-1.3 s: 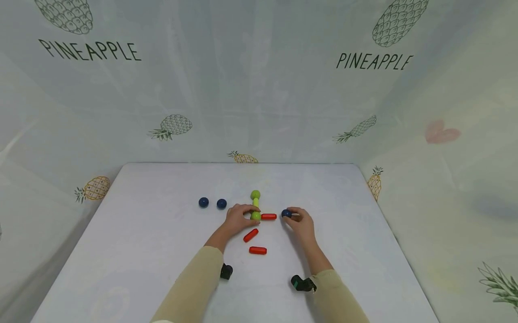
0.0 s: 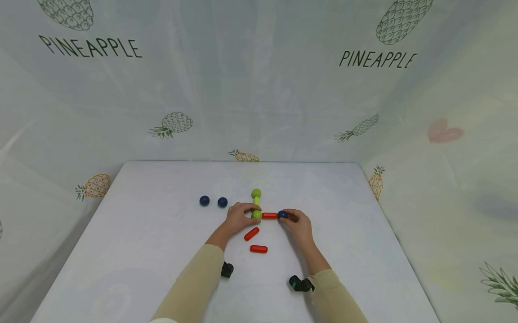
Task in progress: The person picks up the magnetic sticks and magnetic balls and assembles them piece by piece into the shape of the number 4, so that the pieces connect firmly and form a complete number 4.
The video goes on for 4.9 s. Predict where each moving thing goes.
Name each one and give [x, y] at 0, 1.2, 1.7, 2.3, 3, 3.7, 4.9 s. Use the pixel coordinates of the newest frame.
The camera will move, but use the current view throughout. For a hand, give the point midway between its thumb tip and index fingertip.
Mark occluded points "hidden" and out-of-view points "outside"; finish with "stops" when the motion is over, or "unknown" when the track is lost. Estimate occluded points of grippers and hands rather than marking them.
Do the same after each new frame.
right hand: [283, 218] [285, 222] [280, 227] [273, 231] [264, 238] [255, 248] [255, 253]

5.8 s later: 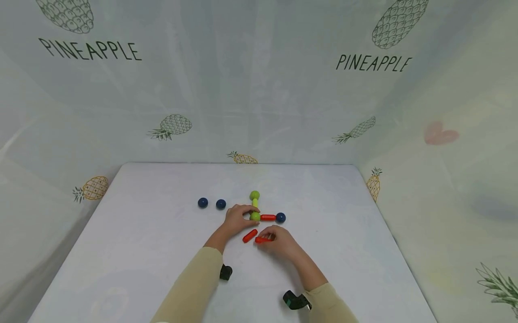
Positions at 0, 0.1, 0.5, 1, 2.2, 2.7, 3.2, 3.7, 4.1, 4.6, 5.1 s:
red magnetic stick: [263, 240] [265, 236] [269, 225] [273, 220] [281, 205] [280, 204] [279, 205] stops
left hand: [260, 220] [260, 220] [260, 220] [260, 220] [260, 220] [260, 220] [260, 220] [260, 220] [259, 220] [255, 220] [244, 223]
right hand: [259, 244] [261, 241] [268, 229] [273, 218] [282, 201] [281, 200] [280, 201] [280, 201] [280, 202] [281, 201] [269, 197]

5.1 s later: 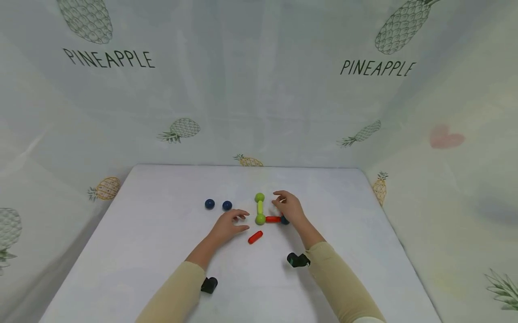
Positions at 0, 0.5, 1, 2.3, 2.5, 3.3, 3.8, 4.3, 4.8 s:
dark blue magnetic ball: [227, 205] [227, 205] [227, 205] [221, 205] [220, 206] [223, 208] [231, 209] [241, 207] [256, 203]
left hand: [249, 224] [234, 224] [221, 221] [195, 221] [193, 222] [197, 220] [208, 216] [220, 214] [234, 214]
right hand: [274, 199] [258, 201] [243, 205] [221, 209] [219, 209] [221, 211] [230, 212] [239, 209] [255, 206]

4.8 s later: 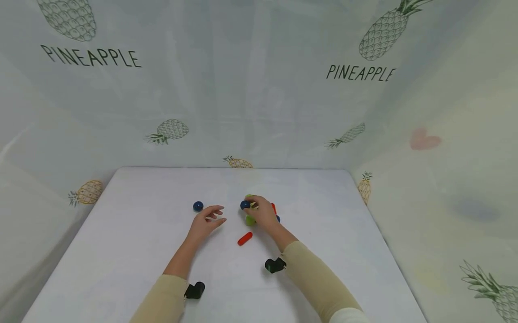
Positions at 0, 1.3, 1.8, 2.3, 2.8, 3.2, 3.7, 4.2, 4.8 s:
dark blue magnetic ball: [245, 205] [270, 200] stops
left hand: [224, 216] [251, 219] stops
right hand: [244, 207] [269, 201] [272, 199] stops

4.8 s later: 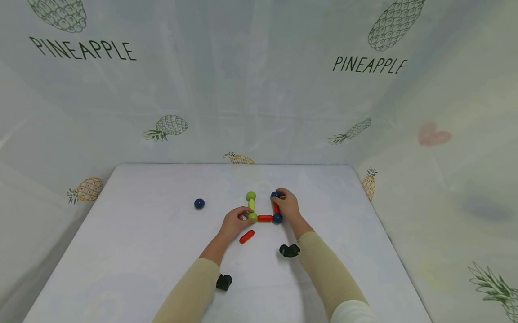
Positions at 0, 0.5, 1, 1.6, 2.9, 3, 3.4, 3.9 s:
right hand: [275, 195] [276, 195] [281, 196] [280, 202] [267, 225] [266, 226] [260, 231] [254, 235]

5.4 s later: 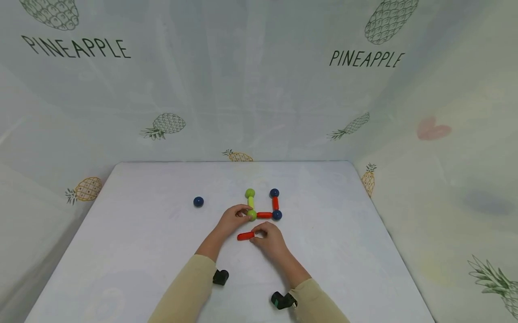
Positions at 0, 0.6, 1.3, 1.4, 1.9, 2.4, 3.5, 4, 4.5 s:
red magnetic stick: [246, 236] [259, 232] [272, 228] [274, 228] [279, 228] stops
right hand: [251, 239] [264, 237] [278, 234] [279, 234] [282, 236] [285, 234] [281, 234] stops

